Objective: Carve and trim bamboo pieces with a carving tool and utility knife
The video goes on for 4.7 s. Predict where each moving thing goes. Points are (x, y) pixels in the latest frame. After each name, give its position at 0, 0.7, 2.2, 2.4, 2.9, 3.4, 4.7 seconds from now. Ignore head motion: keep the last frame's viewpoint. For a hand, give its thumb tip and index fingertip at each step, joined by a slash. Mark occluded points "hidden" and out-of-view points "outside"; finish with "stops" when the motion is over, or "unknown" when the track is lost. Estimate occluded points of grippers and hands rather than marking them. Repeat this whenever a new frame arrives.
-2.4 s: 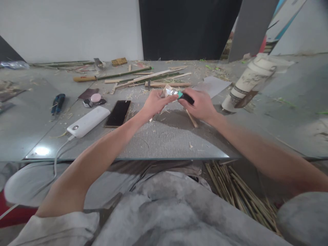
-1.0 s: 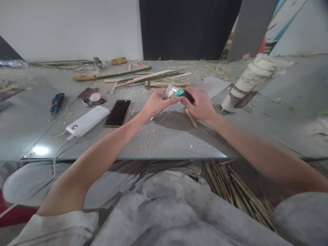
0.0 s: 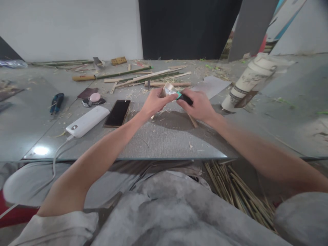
black and teal utility knife: (181, 96) (183, 95) (182, 95) (181, 96) (181, 95) (181, 95) (186, 91)
pale carved bamboo piece: (167, 90) (166, 88) (164, 89) (165, 88) (165, 88) (164, 87) (161, 85)
left hand: (180, 93)/(163, 100) (179, 93)/(163, 99) (182, 93)/(163, 98) (180, 94)/(164, 98) (180, 92)/(162, 99) (178, 90)/(163, 98) (169, 80)/(162, 100)
right hand: (175, 101)/(181, 102) (175, 99)/(180, 101) (175, 100)/(180, 101) (175, 100)/(180, 102) (175, 100)/(180, 100) (175, 99)/(180, 101) (179, 93)/(180, 94)

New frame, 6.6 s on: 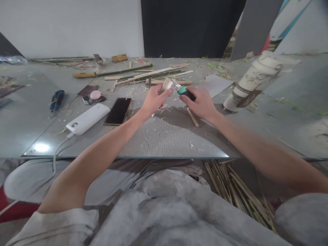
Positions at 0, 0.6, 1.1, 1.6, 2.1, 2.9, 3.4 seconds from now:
left hand: (173, 88)/(166, 96) (173, 89)/(166, 96) (173, 82)/(168, 97) (172, 80)/(168, 97) (173, 83)/(168, 97) (175, 85)/(167, 97) (176, 85)/(168, 97)

